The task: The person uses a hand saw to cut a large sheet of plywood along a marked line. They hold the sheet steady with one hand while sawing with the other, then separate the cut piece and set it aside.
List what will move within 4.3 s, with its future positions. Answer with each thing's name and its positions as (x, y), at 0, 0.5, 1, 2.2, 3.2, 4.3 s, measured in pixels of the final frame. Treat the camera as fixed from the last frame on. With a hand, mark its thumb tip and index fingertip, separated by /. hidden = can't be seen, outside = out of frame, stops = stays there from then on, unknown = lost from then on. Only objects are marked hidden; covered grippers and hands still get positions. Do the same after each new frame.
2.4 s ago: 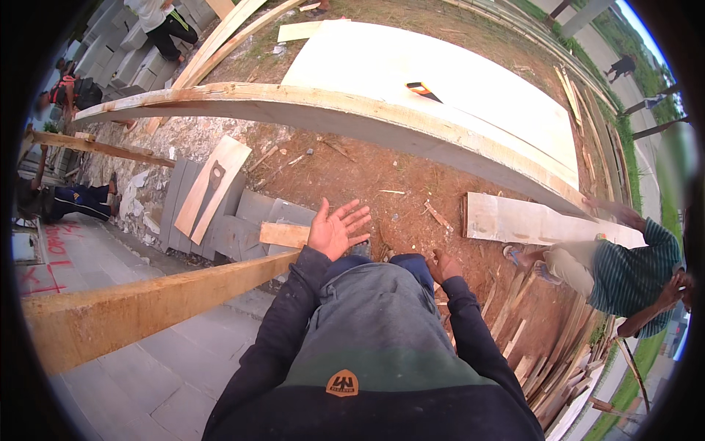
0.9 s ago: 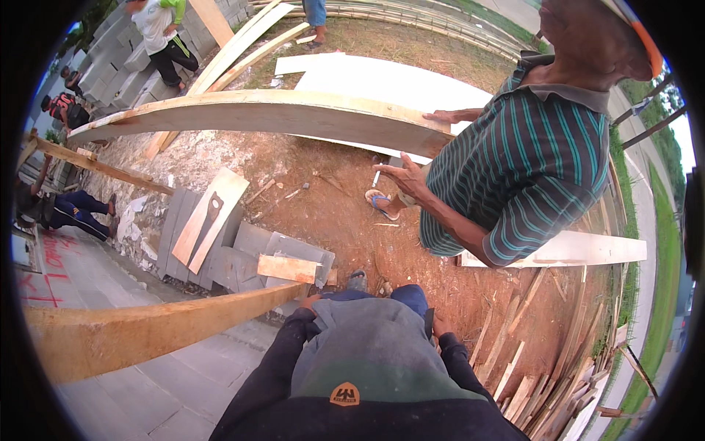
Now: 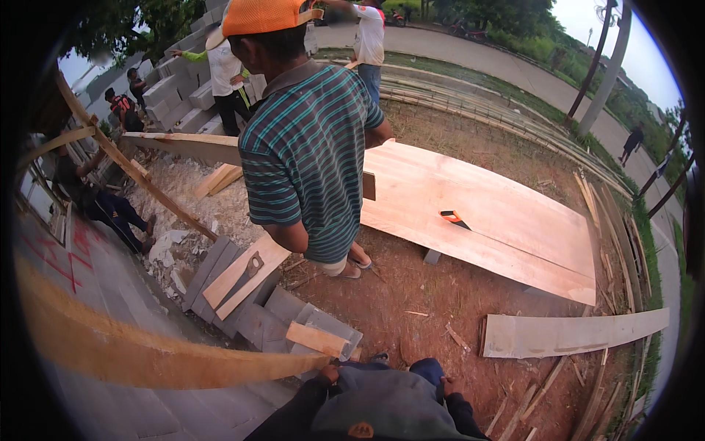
left hand: (344, 366)/(338, 370) (350, 362)/(345, 368) (387, 313)/(382, 322) (351, 313)/(349, 316) (335, 222)/(329, 237) (301, 152)/(296, 161)
right hand: (442, 378)/(442, 379) (452, 364)/(452, 369) (476, 319)/(477, 324) (438, 248)/(441, 251) (393, 214)/(399, 229) (336, 181)/(339, 187)

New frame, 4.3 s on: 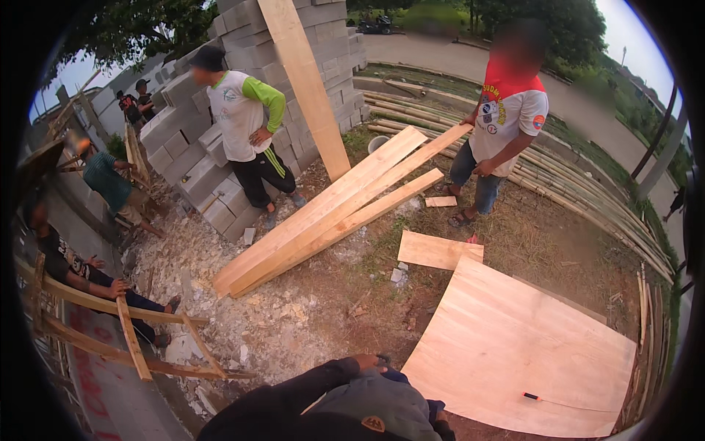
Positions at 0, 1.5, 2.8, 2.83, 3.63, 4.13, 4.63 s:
large plywood sheet: (527, 355) (527, 355) (527, 355) (527, 355) (534, 337) (547, 348) (539, 358)
left hand: (387, 371)/(375, 367) (434, 400)/(437, 389) (542, 338)/(537, 338) (538, 333)/(534, 333) (516, 334)/(515, 330) (485, 395)/(483, 399) (494, 360)/(493, 358)
right hand: (428, 395)/(428, 395) (404, 439)/(400, 439) (478, 399)/(473, 414) (484, 397)/(478, 415) (488, 394)/(484, 399) (489, 401)/(488, 402) (477, 405)/(477, 407)

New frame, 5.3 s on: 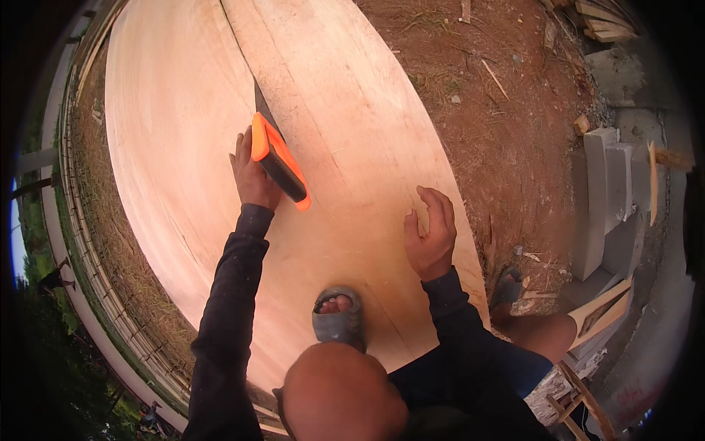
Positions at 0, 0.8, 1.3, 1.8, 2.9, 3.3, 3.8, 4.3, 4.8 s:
orange-handled hand saw: (271, 143) (283, 187) (322, 278) (326, 309) (267, 136) (331, 284) (330, 276) (296, 203) (281, 138)
left hand: (276, 155)/(263, 130) (279, 142)/(267, 123) (269, 141)/(261, 121) (277, 142)/(268, 122) (282, 137)/(270, 117) (277, 138)/(264, 119) (278, 136)/(264, 117) (274, 138)/(261, 119) (281, 132)/(268, 112)
right hand: (410, 215)/(422, 189) (301, 232)/(308, 196) (331, 342)/(347, 295) (336, 362)/(348, 321) (286, 177)/(286, 147) (354, 331)/(352, 290) (358, 317)/(350, 280) (314, 247)/(318, 204) (296, 181)/(302, 147)

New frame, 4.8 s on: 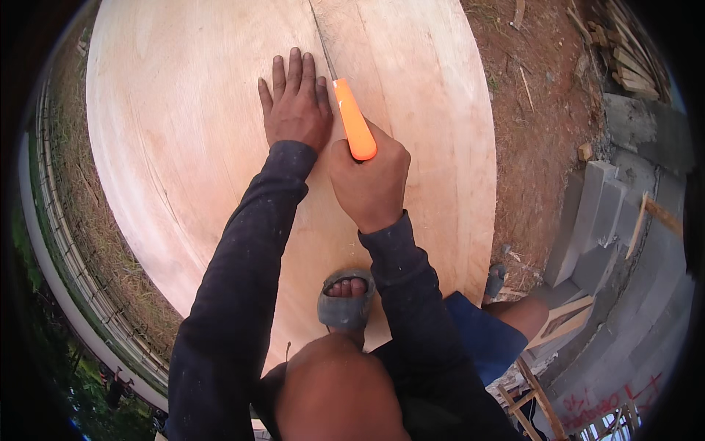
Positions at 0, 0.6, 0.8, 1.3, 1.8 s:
orange-handled hand saw: (342, 88) (344, 97) (382, 245) (352, 120) (344, 92)
right hand: (342, 145)/(355, 106) (344, 155)/(355, 111) (387, 289)/(392, 250) (356, 188)/(366, 142) (350, 152)/(358, 110)

